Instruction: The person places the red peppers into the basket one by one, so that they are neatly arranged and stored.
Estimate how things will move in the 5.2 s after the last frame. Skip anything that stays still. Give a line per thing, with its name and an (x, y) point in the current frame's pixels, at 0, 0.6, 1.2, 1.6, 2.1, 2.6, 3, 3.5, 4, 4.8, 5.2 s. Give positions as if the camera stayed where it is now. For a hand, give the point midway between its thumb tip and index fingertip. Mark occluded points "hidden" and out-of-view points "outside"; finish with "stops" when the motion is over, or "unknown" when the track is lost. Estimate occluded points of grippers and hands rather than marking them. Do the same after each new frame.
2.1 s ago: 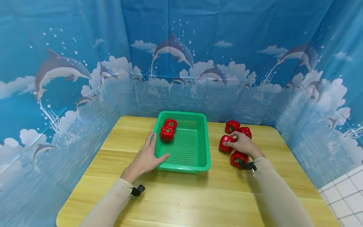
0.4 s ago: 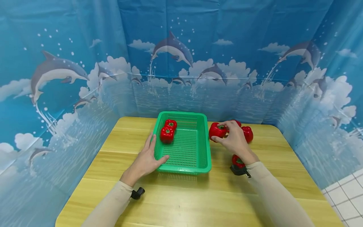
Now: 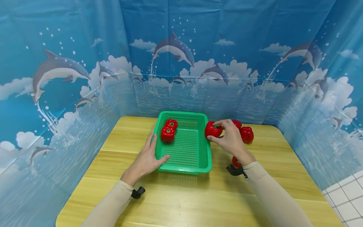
red bell pepper: (213, 131) (205, 130) (193, 131) (186, 133) (179, 136) (176, 142) (175, 148) (172, 147) (166, 146) stops
right hand: (217, 132) (209, 131) (197, 133) (189, 134) (182, 136) (180, 143) (180, 148) (179, 148) (177, 146) (179, 149) (178, 149)

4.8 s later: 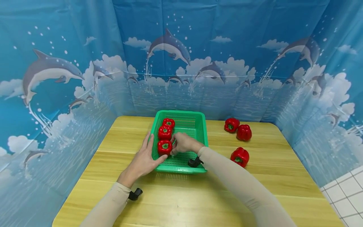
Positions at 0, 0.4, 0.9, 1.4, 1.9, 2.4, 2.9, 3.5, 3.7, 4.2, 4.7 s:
right hand: (176, 148) (175, 149) (177, 147) (183, 144) (191, 142) (199, 145) (209, 147) (221, 146) (225, 146) (231, 147) (236, 152)

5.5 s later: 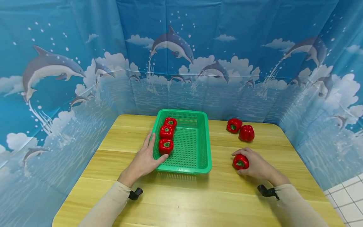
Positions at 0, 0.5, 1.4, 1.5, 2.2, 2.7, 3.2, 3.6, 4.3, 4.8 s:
red bell pepper: (240, 162) (240, 162) (240, 155) (239, 154) (227, 150) (223, 137) (218, 132) (211, 128) (197, 123) (190, 122)
right hand: (239, 163) (239, 165) (239, 151) (239, 150) (230, 146) (227, 133) (222, 127) (216, 125) (202, 119) (194, 118)

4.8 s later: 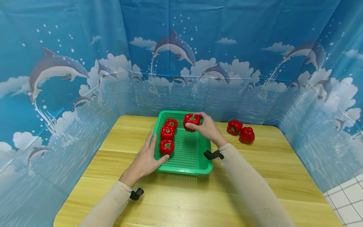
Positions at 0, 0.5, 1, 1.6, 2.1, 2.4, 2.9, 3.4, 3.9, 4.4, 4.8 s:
red bell pepper: (192, 122) (188, 123) (186, 124) (186, 125) stops
right hand: (195, 119) (191, 120) (189, 122) (190, 123) (190, 125) (190, 125) (192, 122) (193, 121) (197, 122) (199, 123) (206, 123)

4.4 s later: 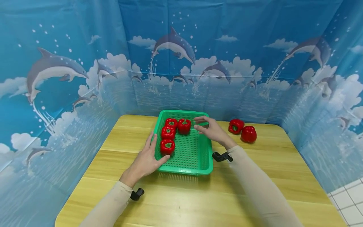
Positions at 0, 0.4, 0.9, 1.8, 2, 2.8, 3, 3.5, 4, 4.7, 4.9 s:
right hand: (200, 122) (207, 123) (216, 124) (233, 126) (237, 126) (249, 128) (251, 129) stops

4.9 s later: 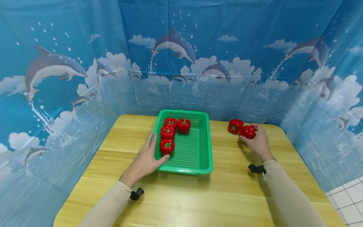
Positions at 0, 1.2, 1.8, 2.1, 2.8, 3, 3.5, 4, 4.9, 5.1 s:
red bell pepper: (247, 132) (237, 134) (231, 134) (228, 134) (222, 129) (219, 128) (213, 123) (208, 122) (192, 120) (189, 123)
right hand: (251, 130) (241, 131) (233, 131) (230, 130) (224, 127) (222, 126) (218, 122) (213, 119) (196, 119) (193, 121)

